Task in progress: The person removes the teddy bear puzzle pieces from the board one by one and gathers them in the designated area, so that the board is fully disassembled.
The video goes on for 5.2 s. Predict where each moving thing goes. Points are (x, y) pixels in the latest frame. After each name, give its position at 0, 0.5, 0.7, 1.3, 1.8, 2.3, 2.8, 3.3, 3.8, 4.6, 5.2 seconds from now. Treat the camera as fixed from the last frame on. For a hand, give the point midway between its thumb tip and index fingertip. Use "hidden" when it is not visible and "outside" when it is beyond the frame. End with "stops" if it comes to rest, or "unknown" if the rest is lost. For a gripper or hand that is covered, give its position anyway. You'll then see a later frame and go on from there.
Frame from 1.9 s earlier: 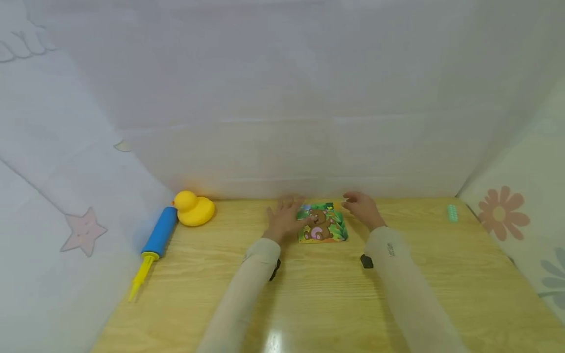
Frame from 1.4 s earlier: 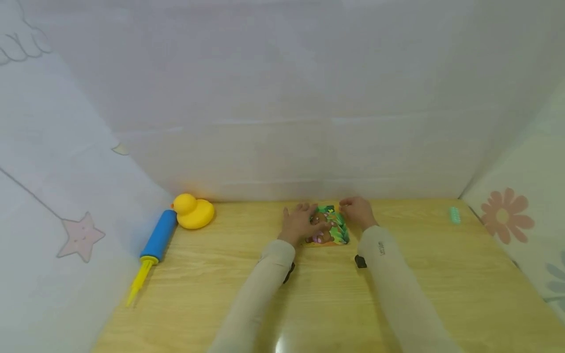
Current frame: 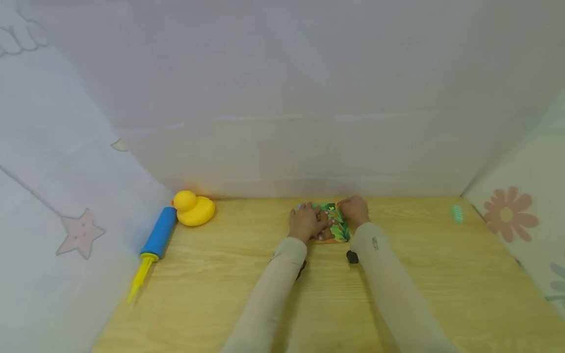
green and orange corner puzzle piece: (334, 208) (334, 208) (334, 208) (333, 208) (333, 209) (333, 210) (346, 206) (361, 207) (379, 209) (394, 213) (395, 214)
right hand: (333, 206) (333, 208) (334, 208) (333, 205) (331, 206) (334, 205) (345, 201) (361, 203) (379, 204) (394, 207) (399, 206)

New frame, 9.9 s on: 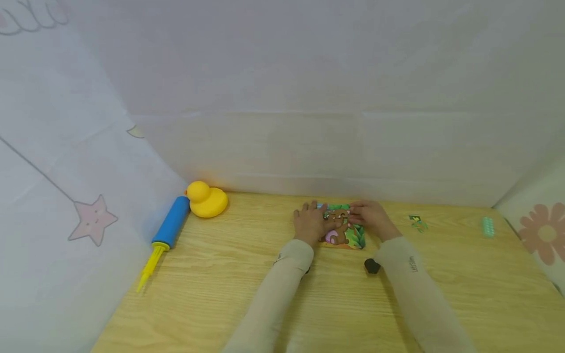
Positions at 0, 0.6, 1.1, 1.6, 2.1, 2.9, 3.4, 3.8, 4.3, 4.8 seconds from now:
green and brown bear-head puzzle piece: (339, 211) (352, 210) (368, 209) (388, 213) (396, 217) stops
right hand: (343, 208) (356, 207) (372, 205) (392, 210) (400, 213) (404, 212) (395, 207) (370, 204) (339, 207) (324, 212)

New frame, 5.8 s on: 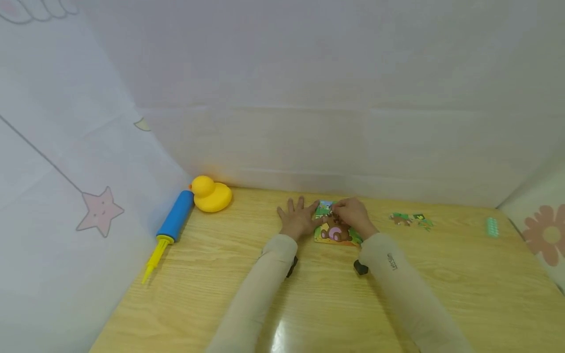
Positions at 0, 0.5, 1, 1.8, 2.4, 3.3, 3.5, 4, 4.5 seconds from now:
blue and green corner puzzle piece: (325, 208) (325, 208) (333, 204) (372, 208) (378, 213) stops
right hand: (325, 209) (324, 209) (335, 204) (371, 208) (378, 213) (387, 209) (396, 206) (422, 203) (404, 199)

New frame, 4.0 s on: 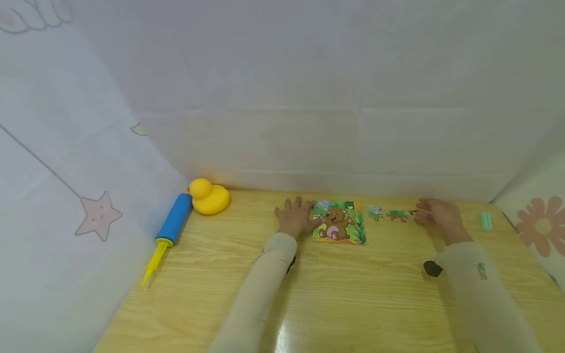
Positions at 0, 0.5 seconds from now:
right hand: (416, 199) (399, 196)

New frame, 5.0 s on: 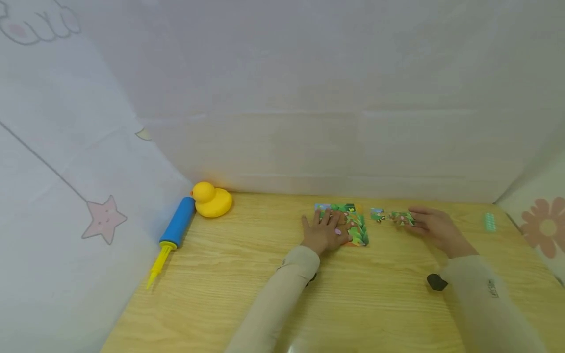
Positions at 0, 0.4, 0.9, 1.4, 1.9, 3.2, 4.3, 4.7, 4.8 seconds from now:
leaf and bear-paw edge puzzle piece: (403, 219) (419, 224) (426, 230) (430, 233) stops
right hand: (402, 212) (415, 219) (422, 225) (431, 223) (435, 224) (363, 208) (340, 216) stops

